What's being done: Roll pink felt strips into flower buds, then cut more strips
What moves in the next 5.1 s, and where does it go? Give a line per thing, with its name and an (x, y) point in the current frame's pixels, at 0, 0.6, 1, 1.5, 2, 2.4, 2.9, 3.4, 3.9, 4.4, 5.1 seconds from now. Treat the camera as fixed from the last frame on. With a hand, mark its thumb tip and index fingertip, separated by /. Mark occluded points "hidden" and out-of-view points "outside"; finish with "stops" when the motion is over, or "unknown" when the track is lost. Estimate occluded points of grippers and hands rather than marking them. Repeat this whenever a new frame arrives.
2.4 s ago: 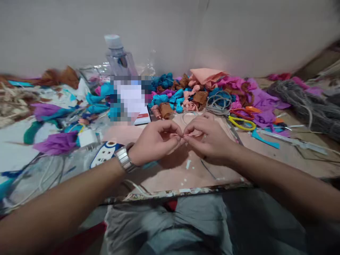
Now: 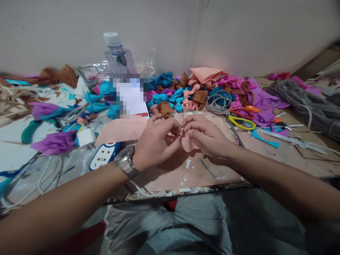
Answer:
long peach-pink felt strip: (133, 130) (133, 128) (133, 128) (132, 127) (132, 128) (133, 128) (132, 130) (132, 130) (132, 129) (133, 128) (172, 127)
left hand: (180, 137)/(180, 136) (179, 138)/(180, 136) (179, 142)/(183, 138) (175, 135)/(177, 133) (181, 136)/(179, 139) (184, 140)/(184, 143) (180, 138)/(178, 142) (180, 138)/(179, 142) (179, 136)/(179, 139) (174, 136)/(179, 133) (161, 123)/(164, 123)
right hand: (187, 132)/(185, 139) (185, 136)/(184, 138) (188, 137)/(186, 142) (190, 134)/(186, 133) (186, 134)/(187, 135) (189, 138)/(189, 140) (191, 136)/(191, 137) (187, 137)/(186, 138) (187, 136)/(188, 138) (190, 134)/(191, 136) (195, 125)/(197, 128)

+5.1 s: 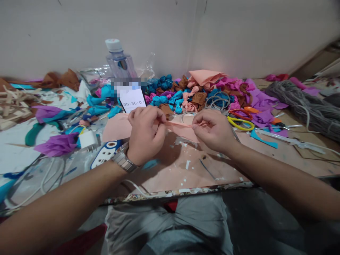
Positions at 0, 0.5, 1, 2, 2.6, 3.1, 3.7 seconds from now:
long peach-pink felt strip: (171, 128) (172, 129) (134, 135) (172, 131) (151, 133) (144, 133) (181, 138)
left hand: (161, 124)/(164, 124) (172, 129)/(174, 123) (180, 136)/(181, 137) (164, 125)/(167, 127) (124, 124)/(123, 131) unknown
right hand: (194, 127)/(196, 130) (192, 128)/(193, 130) (187, 135)/(188, 137) (197, 120)/(198, 123) (196, 122)/(195, 124) (195, 122)/(194, 124) (186, 128)/(188, 130)

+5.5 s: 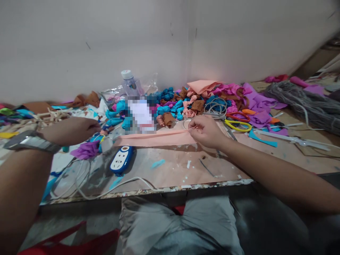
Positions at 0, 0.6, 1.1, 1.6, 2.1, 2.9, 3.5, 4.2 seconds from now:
long peach-pink felt strip: (156, 139) (175, 141) (176, 144) (179, 143) stops
right hand: (190, 130)/(191, 132) (187, 132)/(188, 134) (183, 137)/(186, 138) (183, 137)/(183, 138) (182, 138)/(183, 139) (184, 138)/(182, 139) stops

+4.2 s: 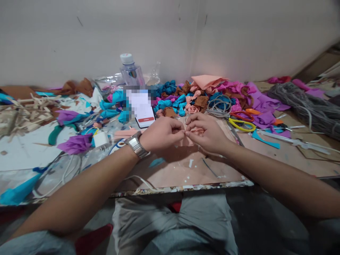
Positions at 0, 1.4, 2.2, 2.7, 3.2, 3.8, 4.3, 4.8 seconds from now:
long peach-pink felt strip: (183, 142) (187, 139) (184, 140) (186, 142) (183, 137) (180, 139) (179, 130) (182, 140)
left hand: (183, 133)/(182, 139) (182, 134)/(181, 137) (184, 134)/(182, 137) (184, 137)/(183, 139) (179, 133)/(178, 136) (174, 135)/(174, 137) (174, 128)/(172, 133) (184, 135)/(182, 137)
right hand: (187, 133)/(187, 135) (191, 131)/(191, 133) (187, 132)/(188, 134) (188, 134)/(190, 137) (196, 119)/(190, 129) (208, 113)/(199, 122) (239, 95)/(209, 107) (187, 133)/(188, 134)

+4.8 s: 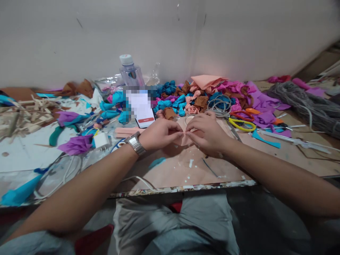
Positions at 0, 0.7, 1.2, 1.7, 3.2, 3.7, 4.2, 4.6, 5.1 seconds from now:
right hand: (187, 133)/(188, 134) (184, 135)/(184, 137) (185, 135)/(185, 138) (187, 135)/(185, 139) (187, 134)/(189, 135) (188, 135)/(190, 137) (189, 135)/(190, 137) (195, 128)/(190, 134) (188, 135)/(188, 136)

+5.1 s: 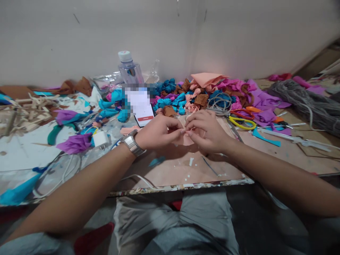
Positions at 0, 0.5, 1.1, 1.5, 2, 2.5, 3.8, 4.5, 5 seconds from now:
long peach-pink felt strip: (184, 139) (183, 134) (183, 135) (182, 132) (183, 137) (185, 138) (183, 132) (183, 131) (183, 136)

